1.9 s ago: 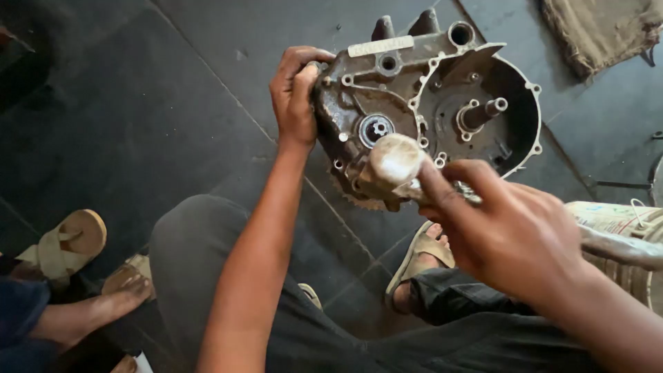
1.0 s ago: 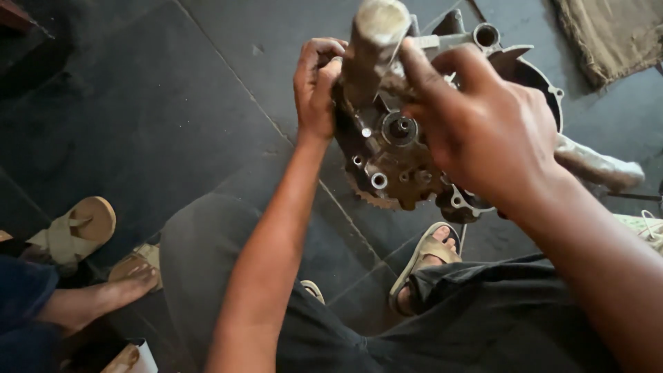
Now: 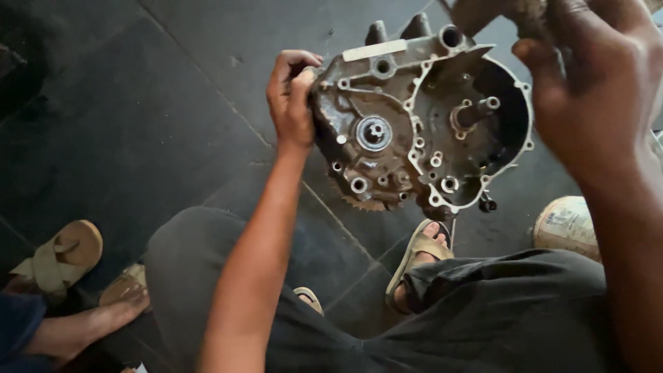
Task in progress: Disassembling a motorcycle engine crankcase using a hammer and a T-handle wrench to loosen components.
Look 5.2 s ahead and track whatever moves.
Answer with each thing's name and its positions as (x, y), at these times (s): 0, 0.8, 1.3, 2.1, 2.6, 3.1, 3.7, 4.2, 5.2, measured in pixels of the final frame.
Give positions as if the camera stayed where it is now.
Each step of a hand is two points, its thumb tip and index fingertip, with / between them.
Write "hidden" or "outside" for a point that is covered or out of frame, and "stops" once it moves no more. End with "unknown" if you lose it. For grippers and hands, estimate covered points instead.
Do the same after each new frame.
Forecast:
steel-headed hammer: (518, 15) (549, 24) (590, 41) outside (617, 199) (564, 218) (506, 169) (372, 125) (398, 185)
left hand: (304, 74)/(313, 66) (305, 76)/(315, 69) (306, 74)/(314, 70) (310, 78)/(315, 79) (309, 80)/(314, 81) (308, 82)/(314, 82) (303, 79)/(311, 76) (295, 79)/(303, 76) (300, 73)/(308, 73)
right hand: (540, 63)/(551, 19) (560, 80)/(573, 49) (545, 84)/(564, 35) (591, 176)/(626, 134) (558, 234)/(568, 199) (508, 239)/(510, 206) (464, 173)/(468, 130) (393, 117)/(383, 62) (406, 189)/(372, 149)

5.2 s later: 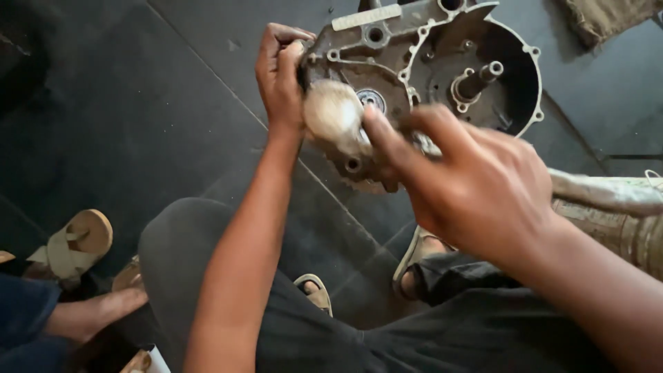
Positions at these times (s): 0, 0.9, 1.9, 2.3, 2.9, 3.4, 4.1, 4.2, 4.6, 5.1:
steel-headed hammer: (363, 130) (609, 187) (500, 197) (504, 205) stops
bunch of short steel bolts: hidden hidden (469, 111) (469, 111) (472, 122) (473, 119) (463, 132) (466, 130) (467, 132) (473, 152)
left hand: (295, 44)/(305, 43) (305, 52)/(317, 49) (254, 66)/(256, 75) (333, 86)/(313, 44) (300, 101)/(296, 72) (250, 100)/(262, 105) (238, 91)/(250, 95) (234, 87)/(250, 97) (285, 93)/(273, 79) (255, 80)/(253, 88)
right hand: (406, 164)/(366, 118) (576, 225)/(579, 206) (492, 203)/(500, 199) (485, 142)/(480, 121) (483, 124)/(481, 121) (478, 130)/(471, 105) (463, 136)/(470, 125) (466, 133)/(472, 121) (471, 133)/(477, 124) (489, 136)/(485, 138)

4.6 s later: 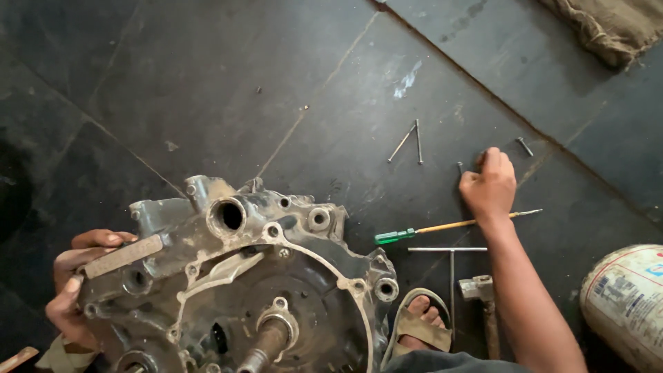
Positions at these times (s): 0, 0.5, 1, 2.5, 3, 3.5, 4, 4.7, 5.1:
bunch of short steel bolts: (479, 164) (478, 197) hidden (510, 194) (536, 143) (468, 279) (396, 326) outside outside
left hand: (99, 298)/(96, 277) (83, 279)/(108, 262) (61, 272)/(106, 261) (72, 286)/(80, 262) (84, 290)/(84, 278) (19, 303)/(55, 276) outside (271, 363)/(292, 370) outside
right hand: (477, 171)/(484, 161) (496, 183)/(488, 187) (422, 219)/(432, 210) (517, 181)/(509, 184) (526, 138)/(540, 141) (476, 262)/(464, 270) outside outside outside

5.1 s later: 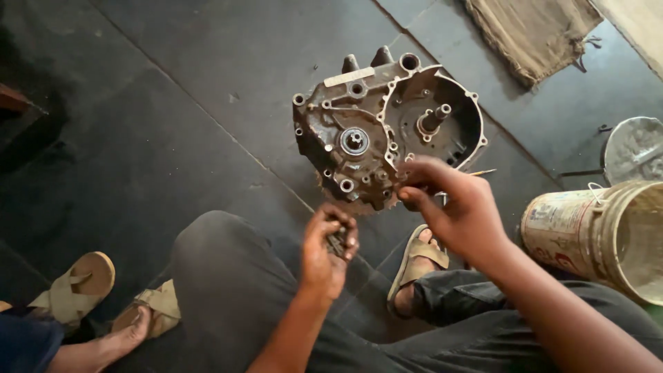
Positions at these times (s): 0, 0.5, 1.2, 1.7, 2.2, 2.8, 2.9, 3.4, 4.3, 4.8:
bunch of short steel bolts: (337, 241) (340, 240) (326, 215) (335, 212) (328, 206) (322, 178) (325, 175) (341, 179) (275, 180) (281, 154)
left hand: (333, 221)/(339, 220) (340, 211)/(349, 201) (325, 202)/(333, 195) (335, 205)/(341, 197) (336, 202)/(333, 190) (337, 168)/(328, 159) (338, 170)/(330, 162) (334, 182)/(339, 178) (277, 157)/(270, 150) (285, 169)/(279, 145)
right hand: (403, 195)/(399, 167) (409, 196)/(406, 184) (411, 201)/(412, 190) (417, 203)/(418, 196) (410, 205)/(407, 196) (405, 206)/(409, 196) (406, 206)/(410, 197) (408, 208)/(412, 197) (412, 216)/(408, 196) (409, 209)/(407, 197)

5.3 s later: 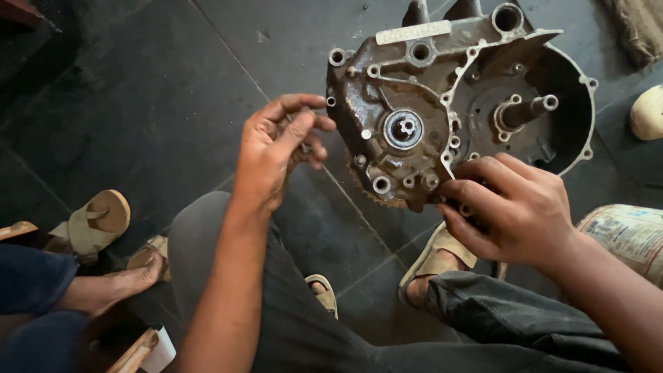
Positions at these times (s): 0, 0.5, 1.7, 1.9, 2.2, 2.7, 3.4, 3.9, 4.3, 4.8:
bunch of short steel bolts: (306, 130) (305, 113) (267, 101) (266, 93) (268, 119) (268, 115) (262, 102) (330, 18) (375, 12) (381, 8)
left hand: (309, 117)/(319, 102) (307, 90)/(322, 90) (280, 102)/(270, 70) (272, 106)/(264, 71) (270, 92)/(275, 74) (276, 115)/(280, 83) (279, 87)/(301, 93) (331, 6)/(334, 22) (378, 15)/(377, 19) (382, 12)/(378, 9)

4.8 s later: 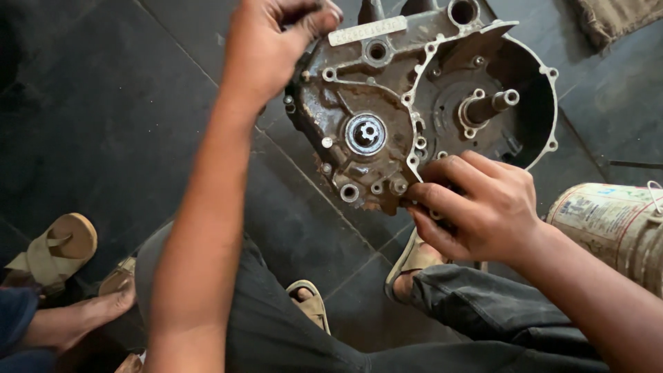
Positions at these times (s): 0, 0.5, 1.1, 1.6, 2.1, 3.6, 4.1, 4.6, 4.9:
bunch of short steel bolts: (334, 12) (333, 23) hidden hidden hidden outside outside outside (386, 5)
left hand: (334, 17)/(331, 14) (331, 27)/(331, 22) (328, 31)/(337, 47) (300, 12)/(308, 2) (463, 101)/(543, 62) (373, 32)/(373, 32) (378, 29)/(373, 15) (381, 27)/(375, 16) (379, 21)/(371, 19)
right hand: (414, 205)/(413, 193) (414, 206)/(414, 194) (413, 208)/(415, 195) (415, 221)/(416, 199) (463, 168)/(489, 116) outside (394, 4)/outside (396, 8)/outside (396, 9)/outside

